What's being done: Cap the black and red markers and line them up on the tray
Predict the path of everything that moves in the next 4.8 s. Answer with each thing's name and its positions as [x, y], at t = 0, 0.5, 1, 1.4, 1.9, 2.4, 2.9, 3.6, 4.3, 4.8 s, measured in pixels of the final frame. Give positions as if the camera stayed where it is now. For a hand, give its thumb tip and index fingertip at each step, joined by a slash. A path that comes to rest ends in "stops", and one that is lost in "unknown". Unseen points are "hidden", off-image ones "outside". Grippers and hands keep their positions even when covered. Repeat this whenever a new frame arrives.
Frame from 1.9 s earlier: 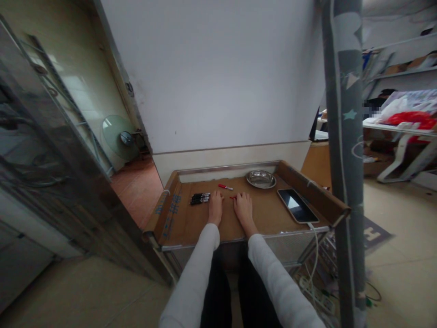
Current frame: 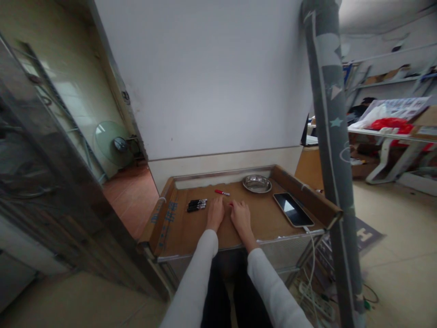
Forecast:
red marker: [222, 192] [221, 194] [222, 208] [209, 208] [195, 212] [197, 213] [204, 211] [214, 208] [231, 195] [215, 191]
red marker: [230, 205] [232, 203] [224, 210] [209, 209] [195, 214] [197, 215] [202, 213] [211, 211] hidden hidden
left hand: [221, 203]/[224, 196] [224, 200]/[226, 195] [223, 210]/[224, 209] [213, 208]/[214, 207] [204, 211]/[205, 208] [218, 214]/[222, 216] [202, 212]/[204, 208] [211, 212]/[212, 210] [229, 193]/[231, 188] [209, 188]/[207, 186]
right hand: [234, 207]/[231, 206] [236, 205]/[234, 204] [232, 210]/[228, 208] [229, 215]/[228, 196] [235, 215]/[231, 208] [237, 215]/[233, 209] [237, 214]/[234, 210] [228, 200]/[225, 201] [233, 196]/[231, 195] [234, 197]/[230, 195]

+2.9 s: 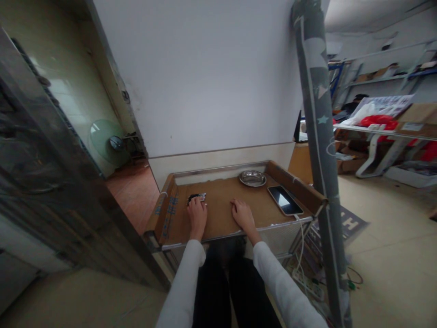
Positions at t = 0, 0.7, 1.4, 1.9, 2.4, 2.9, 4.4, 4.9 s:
red marker: [204, 204] [214, 201] [229, 188] [214, 185] [223, 191] stops
red marker: [203, 206] [210, 203] hidden hidden hidden hidden hidden [223, 193]
left hand: [203, 204]/[204, 201] [210, 204]/[212, 203] [228, 186]/[229, 182] [208, 182]/[207, 181] [216, 192]/[217, 189] [230, 199]/[232, 199] [227, 196]/[227, 197] [221, 195]/[220, 191]
right hand: [235, 206]/[232, 202] [226, 193]/[224, 194] [231, 189]/[229, 188] [232, 190]/[228, 189] [239, 187]/[237, 187] [239, 189]/[236, 188] [234, 194]/[232, 195] [231, 193]/[230, 194]

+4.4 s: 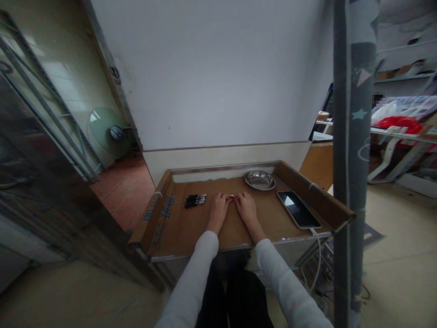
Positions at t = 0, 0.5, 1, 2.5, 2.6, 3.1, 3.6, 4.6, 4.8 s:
black marker: [195, 205] [195, 205] [195, 205] [221, 203] [224, 197] [218, 191] [222, 199] stops
left hand: [229, 201]/[230, 201] [222, 198]/[221, 194] [220, 197]/[221, 194] [220, 205]/[223, 202] [224, 198]/[225, 193] [210, 187]/[208, 186] [217, 200]/[219, 198] stops
right hand: [237, 199]/[236, 199] [234, 196]/[233, 197] [230, 196]/[226, 196] [227, 200]/[223, 200] [230, 199]/[226, 198] [235, 197]/[232, 193] [233, 200]/[226, 196] [231, 202]/[230, 201] [232, 200]/[231, 199]

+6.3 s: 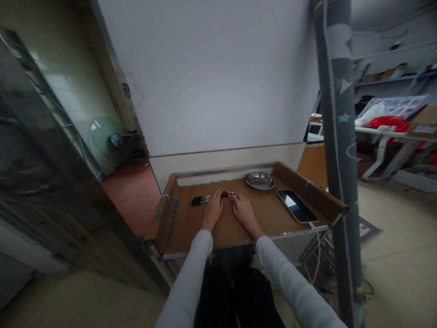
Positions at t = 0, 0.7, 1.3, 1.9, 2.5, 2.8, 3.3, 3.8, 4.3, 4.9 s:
black marker: [199, 203] [199, 203] [199, 203] [200, 204] [201, 203] [207, 205] [222, 208] [235, 193] [228, 192] [229, 199]
left hand: [221, 201]/[224, 191] [223, 199]/[225, 193] [222, 200]/[226, 194] [207, 205]/[210, 197] [200, 208]/[200, 205] [206, 208]/[204, 206] [220, 209]/[222, 209] [236, 187]/[235, 184] [222, 185]/[222, 185] [224, 203]/[227, 202]
right hand: [235, 202]/[233, 201] [235, 202]/[233, 199] [236, 202]/[234, 200] [233, 203]/[231, 202] [221, 208]/[224, 207] [227, 200]/[227, 200] [233, 200]/[230, 200] [242, 196]/[239, 198] [243, 197]/[240, 197] [247, 195]/[244, 196]

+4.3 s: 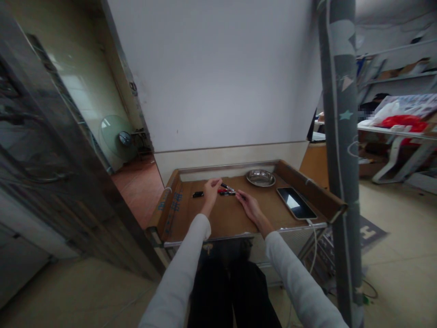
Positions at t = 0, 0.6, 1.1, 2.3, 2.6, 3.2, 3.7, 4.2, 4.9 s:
black marker: [228, 188] [229, 194] [226, 196] [231, 195] [229, 198] [228, 197] stops
black marker: [199, 196] [199, 196] [199, 196] [199, 196] [199, 196] [199, 196] [199, 196] [200, 195] [212, 202]
left hand: [222, 180]/[222, 181] [224, 198]/[227, 197] [240, 203]/[242, 201] [229, 202]/[234, 202] [228, 201]/[232, 202] [225, 202]/[226, 202] [223, 199]/[224, 198] [208, 198]/[210, 194] [210, 205]/[212, 204]
right hand: [242, 192]/[240, 192] [247, 191]/[244, 192] [242, 190]/[235, 192] [239, 197]/[234, 193] [237, 201]/[230, 197] [237, 202]/[232, 199] [235, 199]/[230, 197] [239, 198]/[234, 197] [234, 197]/[231, 196]

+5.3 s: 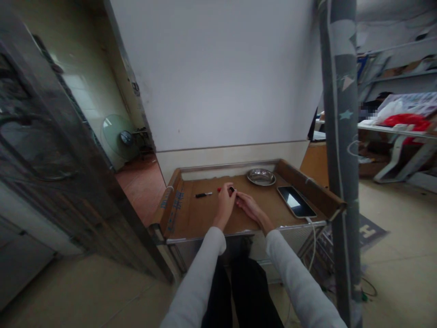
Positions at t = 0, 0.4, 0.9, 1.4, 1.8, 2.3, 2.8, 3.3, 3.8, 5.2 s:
black marker: [232, 190] [234, 191] [224, 190] [228, 199] [226, 198] [228, 197] [229, 196] [229, 195] [228, 196] hidden
black marker: [204, 195] [204, 195] [204, 195] [204, 195] [204, 195] [204, 195] [204, 195] [204, 195] [203, 194] [238, 195]
left hand: [235, 191]/[233, 185] [234, 185]/[232, 180] [217, 182]/[213, 181] [224, 202]/[225, 201] [221, 200]/[226, 197] [225, 202]/[228, 198] [225, 199]/[226, 198] [220, 196]/[222, 196] [204, 198]/[205, 192] [234, 191]/[235, 187]
right hand: [237, 194]/[234, 194] [237, 195]/[233, 193] [238, 196]/[235, 192] [237, 196]/[234, 192] [233, 203]/[227, 197] [235, 201]/[235, 200] [238, 198]/[237, 198] [238, 197]/[237, 196] [235, 199]/[233, 200] [242, 195]/[239, 193]

